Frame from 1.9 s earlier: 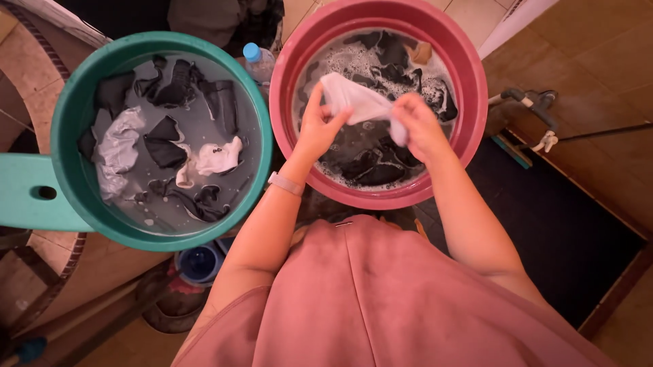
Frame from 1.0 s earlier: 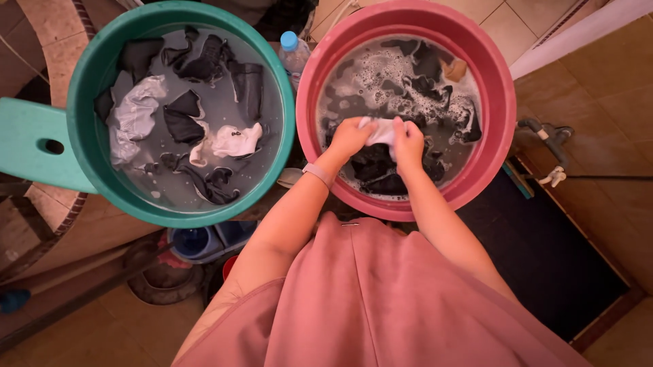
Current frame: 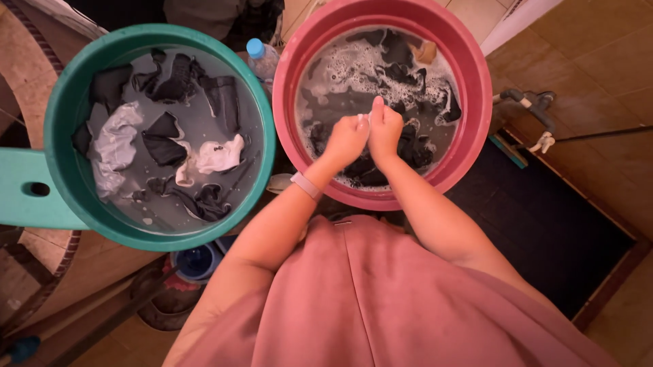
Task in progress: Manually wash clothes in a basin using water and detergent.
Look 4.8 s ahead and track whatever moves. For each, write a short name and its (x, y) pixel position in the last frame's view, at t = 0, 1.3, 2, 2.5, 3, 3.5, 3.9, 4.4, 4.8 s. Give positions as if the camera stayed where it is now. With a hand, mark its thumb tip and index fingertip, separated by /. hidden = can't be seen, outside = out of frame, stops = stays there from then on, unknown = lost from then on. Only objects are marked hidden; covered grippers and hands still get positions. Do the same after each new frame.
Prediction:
white sock with black logo: (365, 119) (353, 91) (354, 99) (347, 97) (369, 109) (372, 121) (368, 106) (366, 139) (371, 151)
left hand: (366, 117)/(365, 126) (337, 102)/(334, 79) (348, 112)/(357, 90) (330, 93)/(323, 80) (371, 108)/(377, 90) (374, 115)/(369, 105) (356, 94)/(353, 95) (355, 117)/(346, 107) (362, 137)/(357, 140)
right hand: (377, 98)/(373, 123) (392, 108)/(396, 90) (367, 118)/(363, 100) (386, 100)/(373, 100) (383, 112)/(372, 99) (389, 104)/(384, 99) (395, 95)/(388, 98) (372, 110)/(373, 108) (364, 136)/(363, 138)

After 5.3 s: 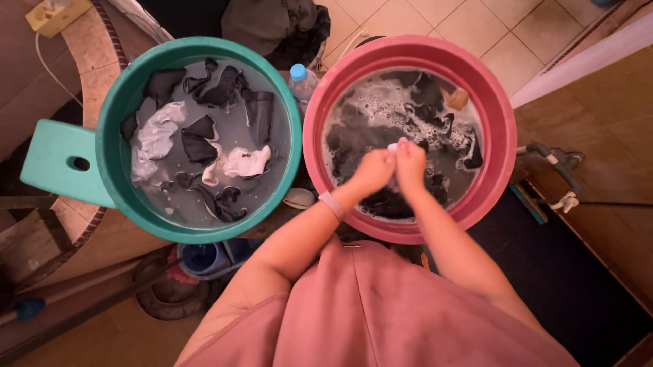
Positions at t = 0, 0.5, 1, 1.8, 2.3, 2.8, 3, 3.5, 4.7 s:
white sock with black logo: (394, 151) (399, 142) (398, 151) (391, 155) (385, 134) (372, 183) (374, 185) (379, 165) (393, 159)
left hand: (393, 153)/(391, 163) (396, 142)/(395, 156) (395, 149)/(396, 160) (387, 140)/(389, 155) (367, 112)/(370, 124) (364, 167)/(364, 159) (367, 162)/(365, 161) (378, 155)/(376, 156) (381, 154)/(374, 154)
right hand: (401, 140)/(393, 155) (408, 133)/(399, 148) (407, 137)/(398, 154) (404, 132)/(396, 148) (416, 124)/(399, 121) (374, 167)/(375, 170) (372, 165)/(372, 172) (387, 143)/(383, 151) (412, 133)/(403, 147)

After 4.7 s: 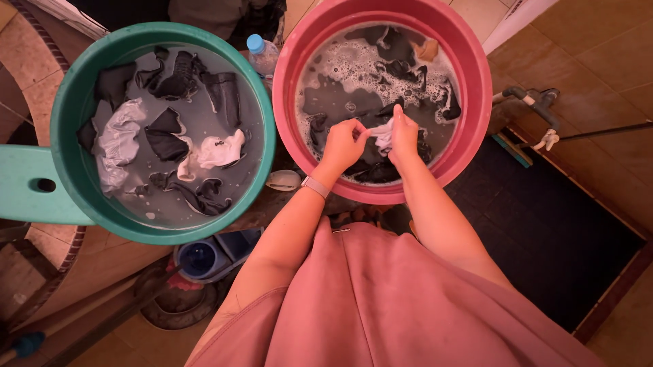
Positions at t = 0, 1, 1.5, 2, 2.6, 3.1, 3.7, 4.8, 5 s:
white sock with black logo: (382, 135) (376, 123) (383, 118) (385, 113) (381, 128) (377, 137) (397, 147) (410, 149) (406, 156)
left hand: (369, 132)/(362, 133) (360, 96)/(364, 106) (383, 108)/(382, 122) (381, 107)/(384, 114) (382, 122)/(381, 130) (367, 107)/(363, 124) (396, 138)/(389, 138) (399, 126)/(403, 133) (396, 128)/(403, 138)
right hand: (398, 104)/(391, 120) (387, 106)/(388, 109) (391, 96)/(385, 113) (391, 91)/(388, 108) (387, 111)/(384, 123) (382, 114)/(378, 124) (408, 115)/(414, 119) (409, 108)/(412, 128) (403, 113)/(406, 132)

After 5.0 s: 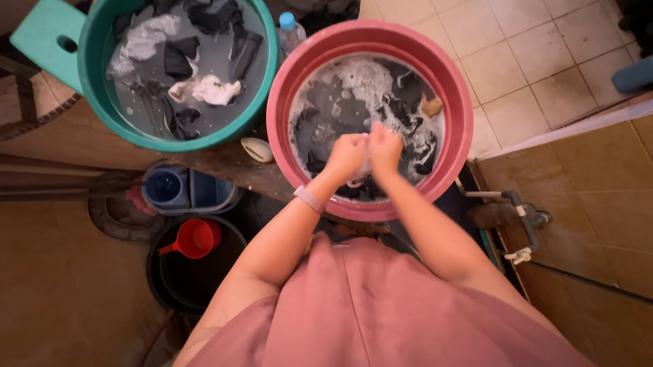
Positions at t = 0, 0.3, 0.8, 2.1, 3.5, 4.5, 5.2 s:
white sock with black logo: (364, 163) (362, 159) (355, 159) (357, 158) (367, 142) (350, 149) (369, 113)
left hand: (365, 134)/(368, 147) (361, 135)/(362, 144) (354, 153)/(344, 154) (363, 124)/(368, 141) (364, 126)/(368, 142) (331, 145)/(327, 145) (336, 111)/(339, 114)
right hand: (376, 124)/(373, 143) (376, 116)/(376, 138) (356, 145)/(363, 149) (368, 123)/(362, 139) (381, 113)/(378, 136) (369, 140)/(380, 140) (410, 98)/(399, 98)

